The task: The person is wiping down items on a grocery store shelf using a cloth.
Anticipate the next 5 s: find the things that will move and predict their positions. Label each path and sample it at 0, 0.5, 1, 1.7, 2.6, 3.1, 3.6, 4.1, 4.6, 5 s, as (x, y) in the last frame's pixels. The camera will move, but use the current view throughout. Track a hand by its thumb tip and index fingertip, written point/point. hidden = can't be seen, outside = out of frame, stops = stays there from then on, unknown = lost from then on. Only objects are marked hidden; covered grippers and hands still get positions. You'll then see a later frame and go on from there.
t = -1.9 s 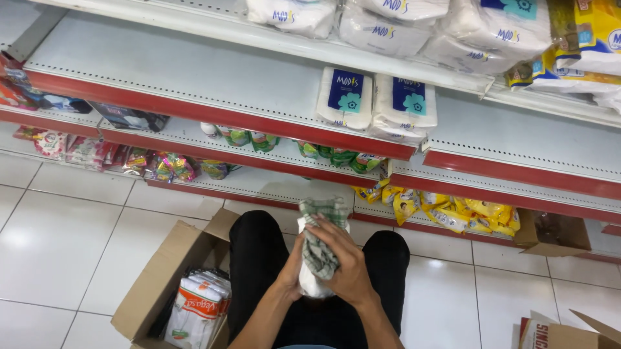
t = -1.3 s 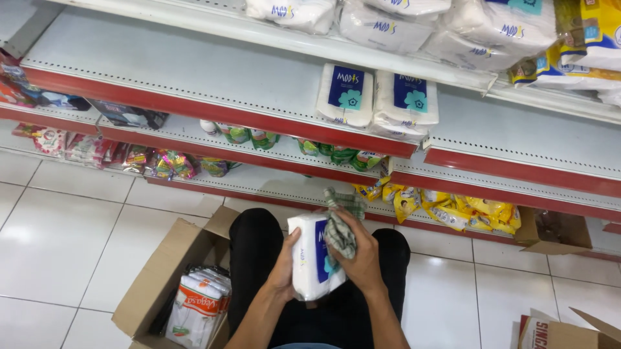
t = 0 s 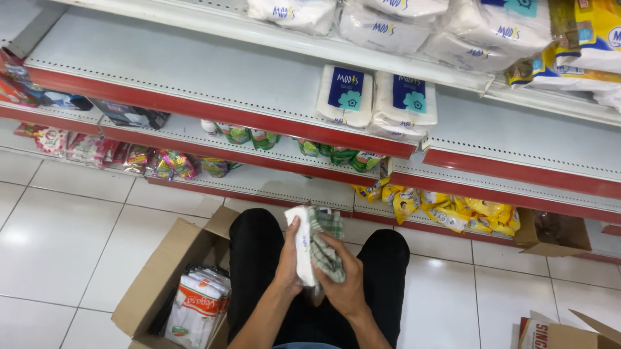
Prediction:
green checked cloth: (327, 244) (351, 248) (353, 270) (359, 253) (345, 228) (333, 236) (332, 237) (328, 253) (369, 239) (385, 229)
white Modis cotton pack: (303, 246) (300, 237) (298, 242) (323, 222) (313, 255) (313, 260) (309, 247) (291, 230) (301, 233) (336, 248)
left hand: (292, 220)/(320, 222) (265, 216)/(297, 203) (261, 210)/(298, 196) (318, 230)/(291, 202) (300, 233)/(329, 230) (308, 237)/(337, 244) (298, 225)/(326, 225) (267, 220)/(301, 209) (262, 220)/(301, 206) (300, 227)/(316, 220)
right hand: (311, 263)/(318, 234) (357, 240)/(351, 230) (340, 267)/(334, 251) (337, 253)/(355, 227) (323, 252)/(328, 215) (312, 257)/(316, 227) (310, 260)/(313, 229) (307, 270)/(311, 246) (360, 238)/(367, 225) (368, 235)/(372, 219)

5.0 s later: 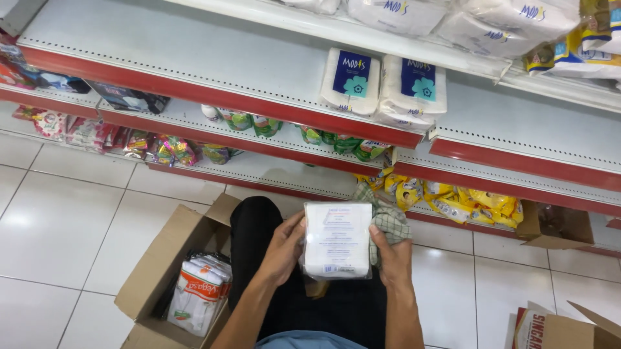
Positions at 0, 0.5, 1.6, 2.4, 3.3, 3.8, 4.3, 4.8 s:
green checked cloth: (387, 221) (352, 253) (387, 242) (327, 230) (359, 258) (372, 244) (372, 237) (369, 237)
white Modis cotton pack: (338, 239) (304, 218) (344, 255) (309, 247) (320, 238) (322, 173) (342, 72) (356, 64)
left hand: (301, 218)/(318, 212) (296, 206)/(292, 192) (331, 233)/(335, 209) (297, 219)/(332, 220) (288, 214)/(303, 215) (307, 180)/(294, 152) (324, 65)/(316, 59) (344, 43)/(324, 40)
right hand: (371, 228)/(375, 211) (338, 259)/(340, 233) (382, 248)/(374, 216) (309, 260)/(313, 224) (348, 251)/(349, 233) (383, 234)/(373, 228) (381, 228)/(378, 221) (377, 228)/(374, 223)

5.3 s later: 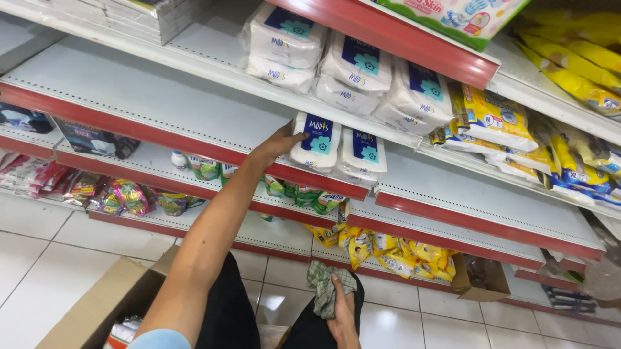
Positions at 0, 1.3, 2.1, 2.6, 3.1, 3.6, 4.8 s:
green checked cloth: (328, 287) (326, 286) (313, 288) (295, 285) (286, 285) (295, 282) (299, 314)
white Modis cotton pack: hidden hidden (195, 313) (195, 313) (191, 304) (184, 308) (269, 280)
left hand: (309, 136)/(297, 121) (287, 118)/(292, 126) (156, 299)/(140, 300) (190, 316)/(168, 297) (176, 309)/(175, 298) (167, 318)/(168, 309) (276, 302)/(285, 295)
right hand: (335, 276)/(330, 273) (332, 275)/(328, 272) (316, 275)/(318, 270) (295, 273)/(302, 269) (286, 272)/(293, 269) (297, 270)/(299, 267) (299, 279)/(290, 288)

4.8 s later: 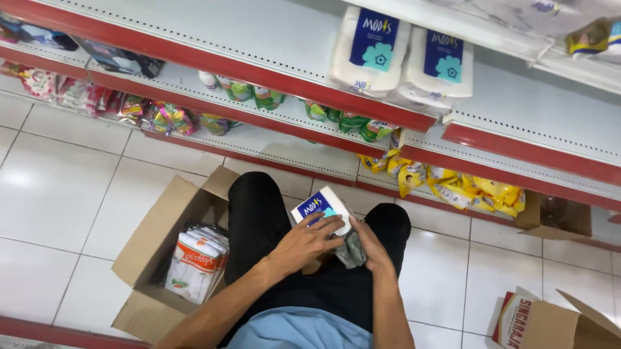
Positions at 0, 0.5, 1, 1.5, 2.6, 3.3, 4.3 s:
green checked cloth: (351, 250) (364, 247) (352, 241) (353, 238) (349, 232) (363, 212) (372, 221)
white Modis cotton pack: (321, 213) (342, 207) (305, 195) (310, 200) (323, 213) (320, 219) (321, 249)
left hand: (327, 246)/(337, 241) (319, 210)/(296, 181) (289, 185)/(288, 180) (298, 191)/(295, 184) (305, 221)/(322, 209) (307, 207)/(322, 201) (327, 244)/(337, 225)
right hand: (354, 218)/(343, 222) (376, 223)/(359, 213) (349, 227)/(342, 226) (356, 220)/(351, 215) (329, 251)/(344, 218) (336, 230)/(348, 203) (363, 224)/(366, 207)

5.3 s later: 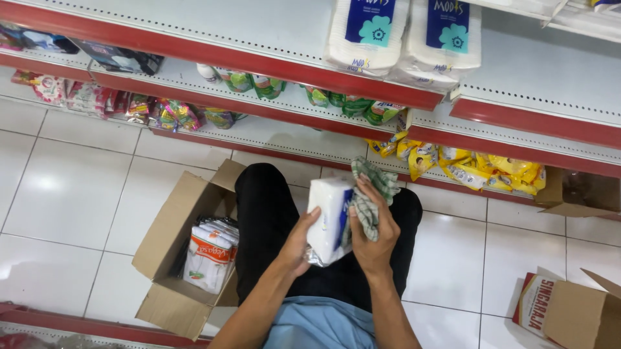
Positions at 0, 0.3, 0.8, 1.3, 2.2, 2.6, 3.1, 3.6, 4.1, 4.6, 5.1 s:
green checked cloth: (370, 197) (335, 228) (346, 214) (386, 215) (393, 222) (359, 242) (360, 224) (371, 206) (372, 208) (381, 207) (358, 244)
white Modis cotton pack: (329, 219) (320, 202) (323, 211) (333, 215) (338, 229) (325, 219) (324, 224) (331, 225) (324, 237) (327, 231) (314, 213)
left hand: (314, 209)/(332, 204) (301, 196)/(326, 185) (314, 199)/(339, 200) (301, 198)/(328, 194) (313, 201)/(323, 202) (307, 188)/(320, 178) (305, 193)/(332, 172) (327, 211)/(336, 201) (325, 223)/(334, 206) (304, 224)/(334, 202) (278, 208)/(315, 190)
right hand: (344, 208)/(355, 185) (314, 245)/(317, 220) (323, 231)/(328, 202) (373, 206)/(373, 187) (382, 217)/(377, 194) (349, 243)/(352, 218) (344, 237)/(352, 207) (351, 218)/(362, 192) (361, 214)/(368, 191) (373, 208)/(376, 189) (349, 237)/(349, 210)

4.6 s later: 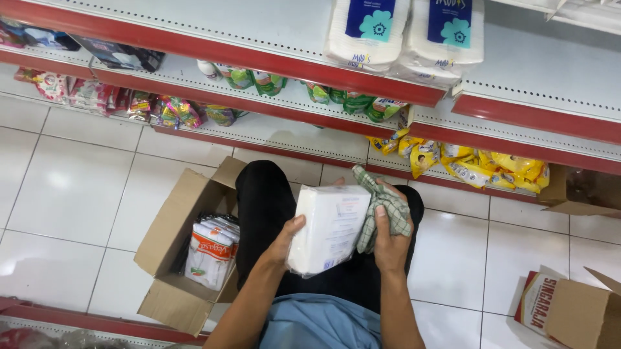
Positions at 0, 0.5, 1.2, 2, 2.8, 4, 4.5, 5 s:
green checked cloth: (382, 206) (359, 242) (370, 241) (364, 246) (373, 246) (353, 219) stops
white Modis cotton pack: (328, 229) (314, 211) (326, 192) (316, 200) (334, 202) (415, 45) (454, 18) (467, 5)
left hand: (304, 222)/(335, 200) (279, 206)/(315, 187) (298, 187)/(305, 173) (284, 198)/(319, 188) (296, 202)/(307, 186) (402, 62)/(376, 18) (446, 7)/outside outside
right hand: (374, 206)/(377, 187) (350, 236)/(350, 208) (346, 243)/(369, 214) (351, 249)/(370, 217) (364, 238)/(368, 207) (355, 200)/(348, 197) stops

